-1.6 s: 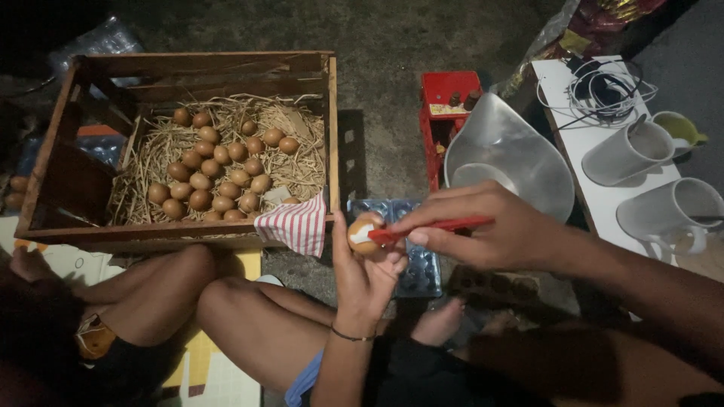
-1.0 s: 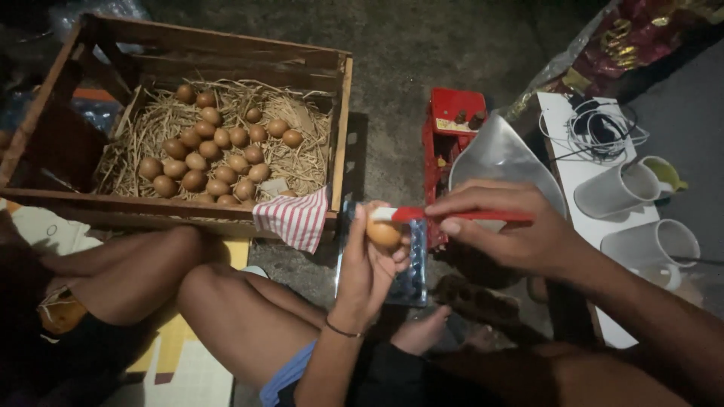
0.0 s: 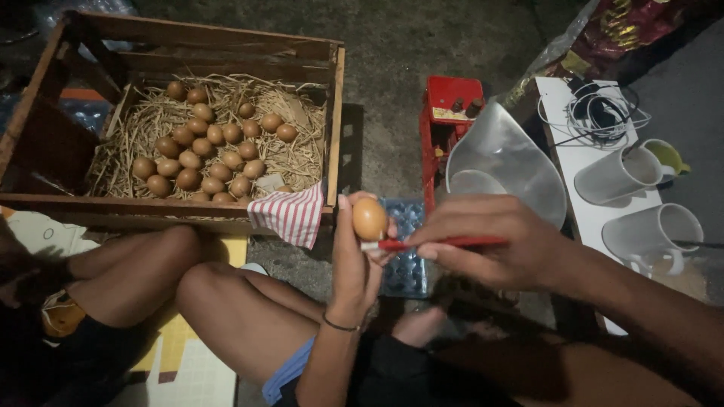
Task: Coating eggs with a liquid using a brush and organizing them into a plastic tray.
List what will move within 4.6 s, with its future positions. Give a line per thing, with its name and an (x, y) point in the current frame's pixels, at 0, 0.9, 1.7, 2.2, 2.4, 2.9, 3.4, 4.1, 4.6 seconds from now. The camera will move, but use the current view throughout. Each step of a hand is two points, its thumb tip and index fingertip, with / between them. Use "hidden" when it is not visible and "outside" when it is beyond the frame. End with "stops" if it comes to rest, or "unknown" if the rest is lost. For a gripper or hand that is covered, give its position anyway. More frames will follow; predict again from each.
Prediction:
red-handled brush: (430, 243) (432, 253) (431, 253) (431, 237) (427, 258) (429, 234) (444, 254) (434, 269) (458, 206)
brown egg: (369, 218) (373, 222) (367, 220) (369, 219) (364, 221) (371, 225) (368, 221) (374, 215) (384, 222)
left hand: (338, 194)/(371, 193) (345, 204)/(377, 197) (350, 211)/(372, 196) (342, 209)/(380, 199) (338, 210)/(362, 196) (350, 215)/(372, 198) (342, 209)/(376, 201) (345, 209)/(381, 195) (362, 210)/(394, 202)
right hand: (427, 253)/(412, 250) (427, 261)/(410, 258) (431, 263)/(412, 258) (430, 246)/(417, 241) (429, 267)/(410, 260) (433, 246)/(407, 238) (440, 270)/(419, 270) (433, 288)/(412, 273) (459, 226)/(438, 206)

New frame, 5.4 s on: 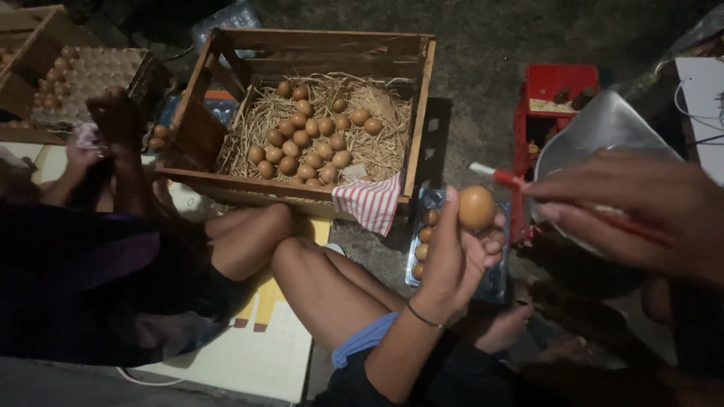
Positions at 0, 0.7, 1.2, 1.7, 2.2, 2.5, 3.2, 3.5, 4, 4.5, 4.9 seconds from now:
red-handled brush: (563, 201) (582, 175) (543, 238) (561, 227) (565, 197) (530, 226) (535, 225) (529, 237) (535, 219) (513, 244) (618, 143)
brown egg: (475, 208) (478, 210) (464, 202) (474, 213) (458, 199) (458, 199) (458, 218) (451, 214) (455, 221) (448, 219) (447, 223)
left hand: (449, 190)/(486, 199) (450, 192)/(495, 193) (428, 189)/(476, 185) (451, 197)/(488, 199) (432, 182)/(477, 185) (437, 190)/(472, 177) (439, 205)/(470, 198) (418, 200)/(459, 194) (433, 204)/(471, 205) (418, 203)/(461, 205) (424, 210)/(460, 211)
right hand: (564, 221)/(538, 199) (571, 195)/(549, 169) (535, 257)/(502, 243) (545, 242)/(524, 228) (539, 204)/(523, 193) (521, 231)/(500, 221) (529, 238)/(505, 223) (521, 248)/(498, 239) (525, 230)/(508, 216) (499, 257)/(484, 245) (609, 148)/(602, 138)

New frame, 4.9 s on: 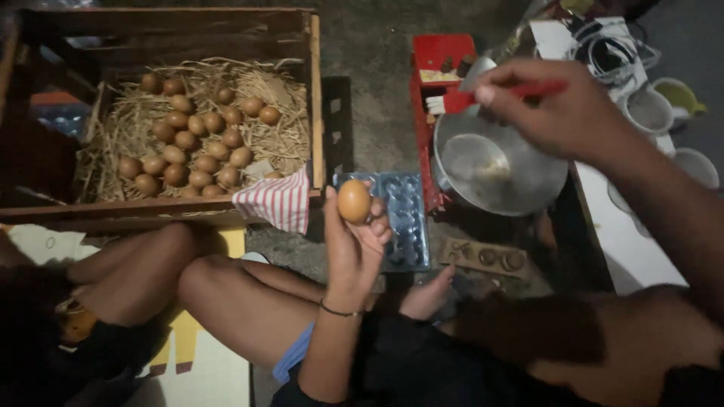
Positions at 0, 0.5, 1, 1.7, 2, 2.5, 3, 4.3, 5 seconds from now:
red-handled brush: (493, 95) (519, 125) (519, 126) (524, 124) (509, 132) stops
brown egg: (354, 200) (362, 205) (356, 205) (353, 202) (353, 201) (355, 206) (357, 221) (356, 185) (350, 185)
left hand: (328, 191)/(365, 185) (337, 195)/(372, 189) (333, 196)/(365, 189) (330, 193)/(363, 187) (332, 192)/(365, 185) (326, 183)/(357, 182) (335, 200)/(364, 209) (326, 236)/(336, 239) (324, 237)/(334, 238)
right hand: (488, 101)/(481, 92) (525, 116)/(531, 126) (537, 115)/(535, 114) (555, 110)/(557, 99) (554, 88)/(552, 76) (368, 217)/(339, 173) (363, 240)/(351, 219) (353, 192)/(355, 181) (352, 175)/(350, 181)

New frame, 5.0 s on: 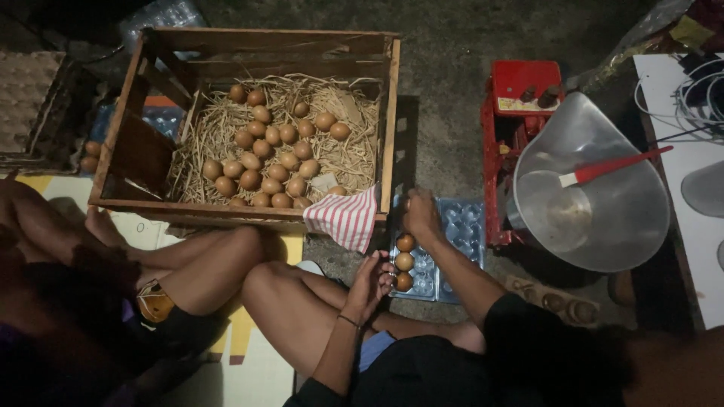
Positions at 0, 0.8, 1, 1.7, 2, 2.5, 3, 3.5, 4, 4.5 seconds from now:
brown egg: (303, 150) (303, 150) (303, 150) (303, 150) (289, 142) (294, 144) (298, 146) (302, 147) (325, 145) (332, 149)
left hand: (376, 251)/(384, 253) (320, 230)/(308, 236) (322, 225)/(321, 227) (313, 245)/(316, 233) (321, 247)/(331, 244) (320, 249)/(330, 241) (319, 247)/(328, 241) (319, 249)/(325, 241) (304, 232)/(314, 234) (308, 213)/(289, 207)
right hand: (411, 194)/(408, 200) (414, 168)/(420, 158) (398, 165)/(406, 146) (312, 168)/(304, 150) (292, 140)/(294, 153) (302, 156)/(301, 151) (303, 160)/(307, 159) (303, 160)/(306, 142) (336, 138)/(328, 149) (338, 130)/(329, 149)

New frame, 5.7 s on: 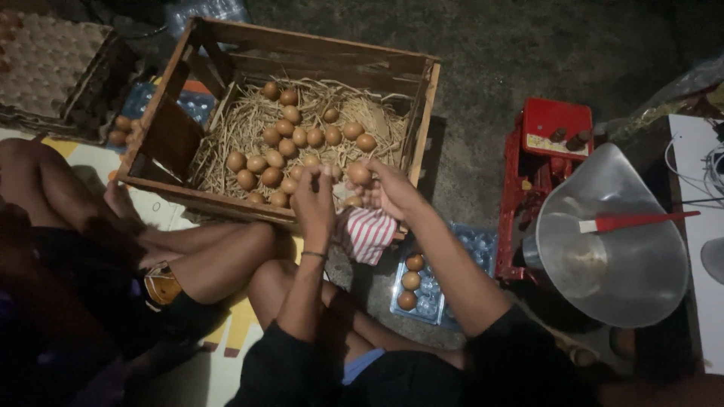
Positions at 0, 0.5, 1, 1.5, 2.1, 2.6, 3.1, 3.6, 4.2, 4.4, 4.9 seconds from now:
brown egg: (360, 173) (365, 172) (370, 180) (365, 181) (345, 209) (347, 201) (348, 211) (370, 192) (378, 193) (382, 190) (388, 190)
red and white striped cloth: (368, 232) (368, 232) (353, 230) (329, 232) (345, 238) (336, 238) (336, 236) (354, 228) (359, 220) (358, 210) (368, 224)
left hand: (327, 171)/(328, 171) (312, 209)/(283, 199) (321, 226)/(324, 230) (295, 221)/(308, 208) (322, 222)/(342, 211) (304, 221)/(330, 207) (329, 222)/(333, 219) (336, 210)/(346, 196) (348, 212)/(355, 197) (341, 209)/(352, 197) (375, 217)/(371, 199)
right hand: (363, 159)/(359, 167) (360, 166)/(359, 160) (354, 195)/(360, 170) (356, 199)/(356, 167) (344, 230)/(334, 197) (339, 222)/(340, 189) (349, 232)/(341, 197) (357, 208)/(366, 172) (367, 217)/(378, 175) (370, 213)/(383, 175) (374, 211)/(386, 173)

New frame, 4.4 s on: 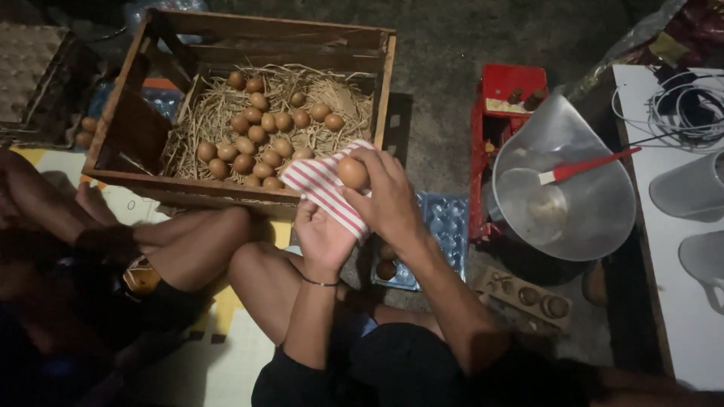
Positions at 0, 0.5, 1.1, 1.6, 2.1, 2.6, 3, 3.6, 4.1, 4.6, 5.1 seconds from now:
brown egg: (352, 172) (357, 172) (349, 178) (337, 182) (328, 190) (308, 202) (290, 203) (284, 207) (290, 202) (291, 193) hidden
red and white striped cloth: (328, 190) (338, 200) (333, 193) (330, 204) (335, 212) (324, 214) (308, 213) (307, 217) (319, 219) (316, 240) (316, 240)
red and white striped cloth: hidden hidden hidden hidden hidden hidden hidden (340, 205) (377, 126) (314, 177) (313, 189)
left hand: (316, 196)/(326, 184) (348, 199)/(343, 183) (314, 180)/(331, 165) (329, 193)/(336, 181) (319, 196)/(325, 192) (296, 208)/(304, 200) (277, 207)/(291, 194) (267, 205)/(296, 194) (276, 199)/(311, 188) (271, 202)/(300, 187) (277, 198)/(305, 188)
right hand: (343, 195)/(350, 156) (346, 193)/(354, 155) (345, 203)/(344, 161) (338, 210)/(333, 169) (350, 200)/(346, 193) (382, 155)/(378, 123) (343, 200)/(352, 184) (348, 201)/(349, 201) (408, 133)/(403, 149) (305, 220)/(297, 213) (306, 210)/(307, 159)

